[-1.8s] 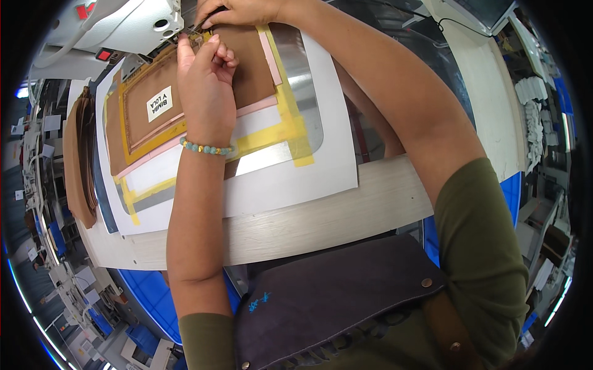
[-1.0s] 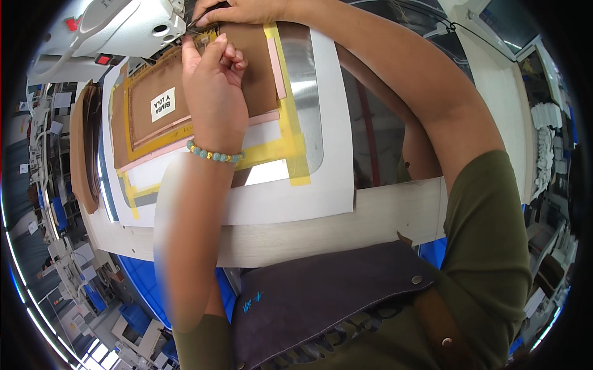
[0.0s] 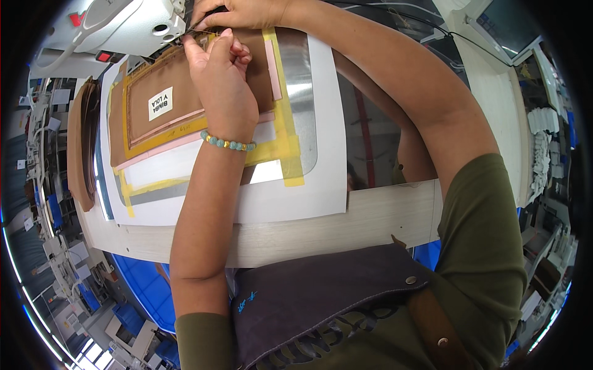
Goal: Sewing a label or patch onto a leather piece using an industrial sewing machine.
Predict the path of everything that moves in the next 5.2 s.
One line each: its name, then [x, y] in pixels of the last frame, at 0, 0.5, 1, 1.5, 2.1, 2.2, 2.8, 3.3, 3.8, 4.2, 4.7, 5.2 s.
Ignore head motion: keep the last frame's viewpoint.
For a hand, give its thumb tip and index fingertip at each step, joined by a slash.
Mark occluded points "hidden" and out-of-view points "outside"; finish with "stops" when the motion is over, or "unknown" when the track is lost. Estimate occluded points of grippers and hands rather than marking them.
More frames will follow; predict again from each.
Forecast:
black thread snips: [206, 18] [195, 25] [206, 21] outside [535, 106] [536, 108] [538, 135] [536, 132] [472, 78] [234, 37] [268, 55] [286, 39]
thin brown sewing thread: [211, 32] [212, 33] [215, 36] [220, 55] hidden hidden hidden hidden hidden [220, 80] [247, 54] [228, 66]
left hand: [230, 33]/[203, 26] [238, 33]/[199, 30] [238, 40]/[198, 37] [216, 71]/[233, 60] [203, 78]/[219, 66] [202, 79]/[218, 67] [200, 76]/[219, 64] [193, 84]/[213, 69] [212, 86]/[237, 77] [234, 89]/[256, 88] [239, 78]/[243, 48] [191, 89]/[186, 92]
right hand: [202, 26]/[195, 26] [204, 27]/[200, 24] [213, 26]/[208, 24] [290, 4]/[290, 7] [538, 95]/[530, 86] [541, 101]/[533, 92] [539, 131]/[539, 130] [539, 128]/[537, 134] [377, 63]/[353, 57] [209, 75]/[218, 72] [266, 79]/[264, 78] [276, 63]/[278, 62]

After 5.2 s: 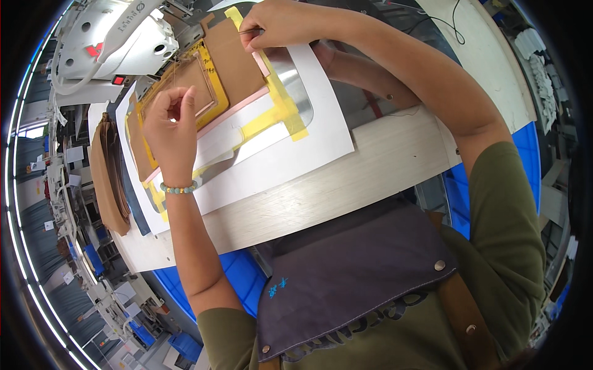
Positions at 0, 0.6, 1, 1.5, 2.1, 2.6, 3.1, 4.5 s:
black thread snips: [255, 31] [207, 73] [193, 61] [194, 42] [191, 50] [187, 45] [184, 51] [185, 46]
thin brown sewing thread: [217, 65] [197, 86] [187, 76] [179, 62] [173, 61] [175, 57] [180, 59] hidden
left hand: [193, 90]/[190, 94] [191, 88]/[191, 94] [183, 85]/[179, 82] [177, 70]/[177, 66] [172, 68]/[172, 66] [174, 64]/[173, 63] [179, 66]/[178, 64] [168, 67]/[168, 64]
right hand: [254, 51]/[256, 51] [211, 88]/[212, 80] [194, 75]/[193, 73] [193, 53]/[192, 53] [206, 50]/[199, 51] [200, 48]/[193, 49] [186, 60]/[186, 57] [198, 47]/[192, 48]

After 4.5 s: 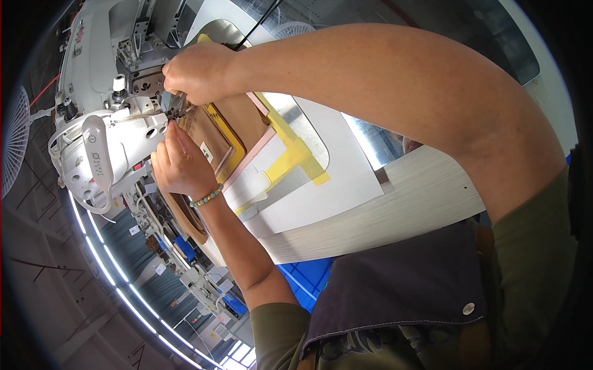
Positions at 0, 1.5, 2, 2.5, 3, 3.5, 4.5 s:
left hand: [175, 126]/[173, 124] [177, 125]/[174, 123] [179, 124]/[173, 122] [182, 123]/[174, 122] [186, 123]/[176, 123] [190, 124]/[177, 121] [193, 135]/[194, 126]

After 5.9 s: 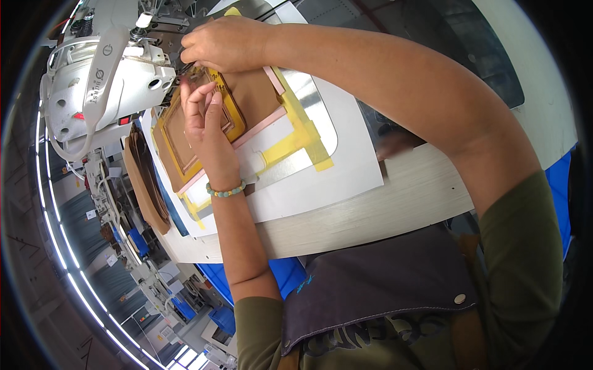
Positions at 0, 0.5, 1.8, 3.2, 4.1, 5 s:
black thread snips: hidden hidden [202, 58] [187, 71] [190, 69] [191, 62]
left hand: [216, 95]/[215, 82] [210, 100]/[207, 79] [219, 88]/[200, 70] [205, 93]/[190, 78] [205, 96]/[192, 80] [210, 97]/[204, 76]
right hand: [201, 66]/[195, 61] [198, 61]/[194, 60] [205, 60]/[201, 51] [194, 67]/[193, 65] [194, 65]/[187, 60] [197, 59]/[191, 58]

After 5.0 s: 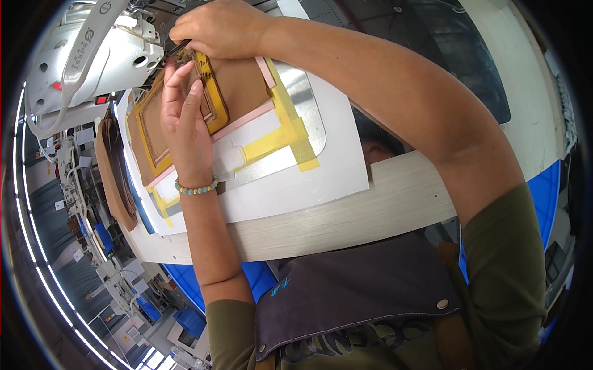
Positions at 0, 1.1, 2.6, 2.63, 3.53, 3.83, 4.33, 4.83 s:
black thread snips: [179, 48] [178, 29] [236, 75] [233, 73] [192, 51] [175, 56] [184, 39] outside
left hand: [193, 85]/[190, 63] [205, 84]/[203, 69] [224, 89]/[219, 66] [223, 89]/[220, 69] [191, 71]/[196, 73] [187, 72]/[191, 73] [192, 67]/[197, 67] [196, 53]/[200, 58]
right hand: [186, 45]/[179, 43] [190, 32]/[188, 31] [264, 76]/[268, 77] [261, 74]/[266, 74] [216, 46]/[233, 33] [196, 55]/[205, 42] [209, 34]/[213, 28] outside

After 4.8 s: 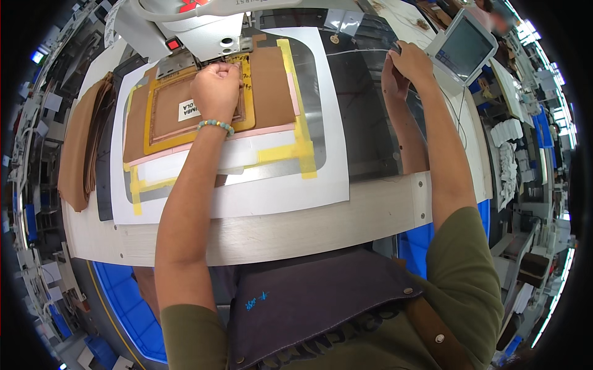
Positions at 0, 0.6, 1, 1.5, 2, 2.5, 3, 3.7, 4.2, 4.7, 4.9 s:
black thread snips: [397, 49] [416, 63] stops
right hand: [391, 53]/[399, 40] [299, 38]/[301, 28] [293, 49]/[293, 43] [295, 52]/[296, 47] [291, 52]/[293, 47] [241, 55]/[238, 51] [235, 63]/[231, 59] stops

